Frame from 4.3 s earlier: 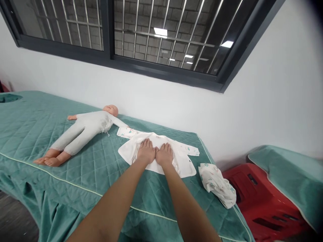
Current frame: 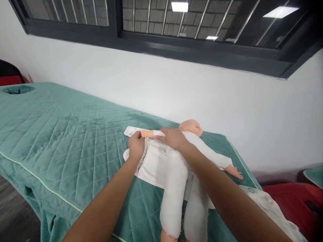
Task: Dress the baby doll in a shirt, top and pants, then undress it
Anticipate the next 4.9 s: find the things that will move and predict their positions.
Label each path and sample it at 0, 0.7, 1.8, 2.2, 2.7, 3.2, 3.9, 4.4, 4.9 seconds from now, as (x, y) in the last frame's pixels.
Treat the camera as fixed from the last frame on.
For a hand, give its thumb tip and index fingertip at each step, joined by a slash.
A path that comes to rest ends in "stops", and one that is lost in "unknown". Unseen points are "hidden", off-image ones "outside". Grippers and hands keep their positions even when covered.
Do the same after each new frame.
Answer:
baby doll with white cloth body: (184, 153) (186, 154) (187, 155) (185, 152) (180, 149) (180, 154) (179, 151) (177, 146) (176, 140)
white printed baby shirt: (153, 161) (153, 164) (153, 160) (153, 159) (150, 157) (158, 140) (165, 150) (167, 144) (206, 189)
left hand: (143, 135)/(145, 137) (149, 136)/(150, 138) (148, 138)/(143, 136) (152, 138)/(152, 142) (167, 129)/(165, 134) (183, 141)/(181, 144) (170, 176)/(167, 180) (226, 152)/(220, 151) (216, 155)/(217, 156)
right hand: (155, 136)/(160, 135) (156, 138)/(162, 137) (210, 149)/(211, 150) (207, 147)/(207, 145) (203, 144)/(200, 141) (195, 148)/(194, 140) (196, 149)/(194, 140) unknown

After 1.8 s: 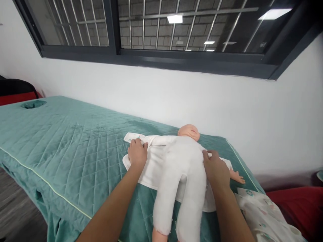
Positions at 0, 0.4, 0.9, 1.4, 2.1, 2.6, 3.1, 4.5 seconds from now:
baby doll with white cloth body: (184, 158) (182, 155) (176, 152) (176, 157) (175, 155) (174, 149) (172, 144) (170, 143)
white printed baby shirt: (152, 165) (152, 163) (149, 162) (155, 144) (161, 153) (161, 148) (199, 190) (201, 176)
left hand: (146, 142)/(141, 141) (149, 142)/(149, 146) (162, 134)/(161, 138) (176, 144)/(175, 147) (163, 177)/(161, 182) (215, 153)/(211, 152) (211, 157)/(213, 158) (203, 158)/(204, 158)
right hand: (205, 151)/(207, 152) (201, 149)/(203, 147) (197, 147)/(196, 143) (189, 151)/(190, 143) (191, 151)/(190, 143) unknown

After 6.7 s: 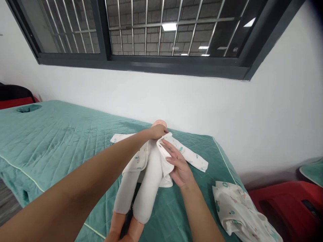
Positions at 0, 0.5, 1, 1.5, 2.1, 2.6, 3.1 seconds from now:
white printed baby shirt: (167, 151) (163, 148) (154, 146) (140, 152) stops
left hand: (172, 133)/(170, 132) (164, 137)/(170, 132) (154, 132)/(159, 126) (124, 166)/(128, 156) (124, 177)/(126, 172) (124, 171)/(129, 168) (122, 171)/(121, 173)
right hand: (166, 158)/(164, 141) (161, 158)/(159, 145) (161, 155)/(159, 149) (147, 171)/(147, 156) (167, 190)/(176, 176) (170, 186)/(171, 182) (170, 191)/(167, 190)

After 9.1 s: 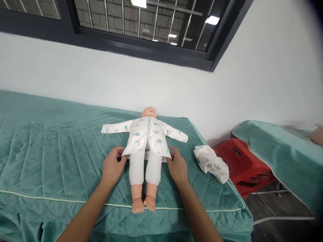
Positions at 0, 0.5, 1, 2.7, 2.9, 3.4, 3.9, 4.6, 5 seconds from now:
white printed baby shirt: (146, 136) (147, 138) (146, 139) (168, 141) (125, 134) stops
white printed baby pants: (211, 163) (211, 163) (208, 156) (214, 163) (208, 161) outside hidden (157, 217) (137, 213)
left hand: (124, 154)/(125, 150) (124, 155)/(126, 152) (124, 155)/(123, 153) (121, 149)/(116, 158) (148, 158)/(141, 162) unknown
right hand: (168, 155)/(169, 148) (171, 161)/(170, 157) (214, 157)/(218, 154) (218, 163)/(220, 161) (216, 158)/(210, 151) (275, 192)/(229, 146) unknown

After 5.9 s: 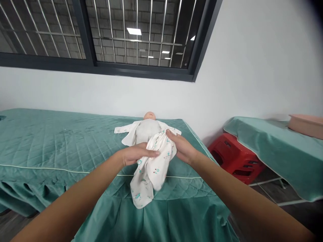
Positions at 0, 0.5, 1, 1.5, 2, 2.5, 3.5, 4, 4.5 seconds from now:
white printed baby pants: (153, 165) (148, 175) (148, 181) (147, 170) (150, 158) (147, 153) stops
left hand: (159, 149)/(164, 146) (154, 156)/(154, 157) (157, 166)/(157, 167) (156, 150)/(158, 152) (157, 133)/(155, 136) (144, 138)/(145, 137) (139, 133)/(142, 133) (143, 143)/(145, 137) (139, 135)/(142, 134)
right hand: (164, 132)/(157, 132) (154, 159)/(152, 161) (157, 162)/(154, 161) (161, 150)/(161, 147) (162, 137)/(162, 137) (159, 139)/(160, 133) (140, 143)/(141, 144) (142, 133)/(141, 135) (142, 138)/(139, 136)

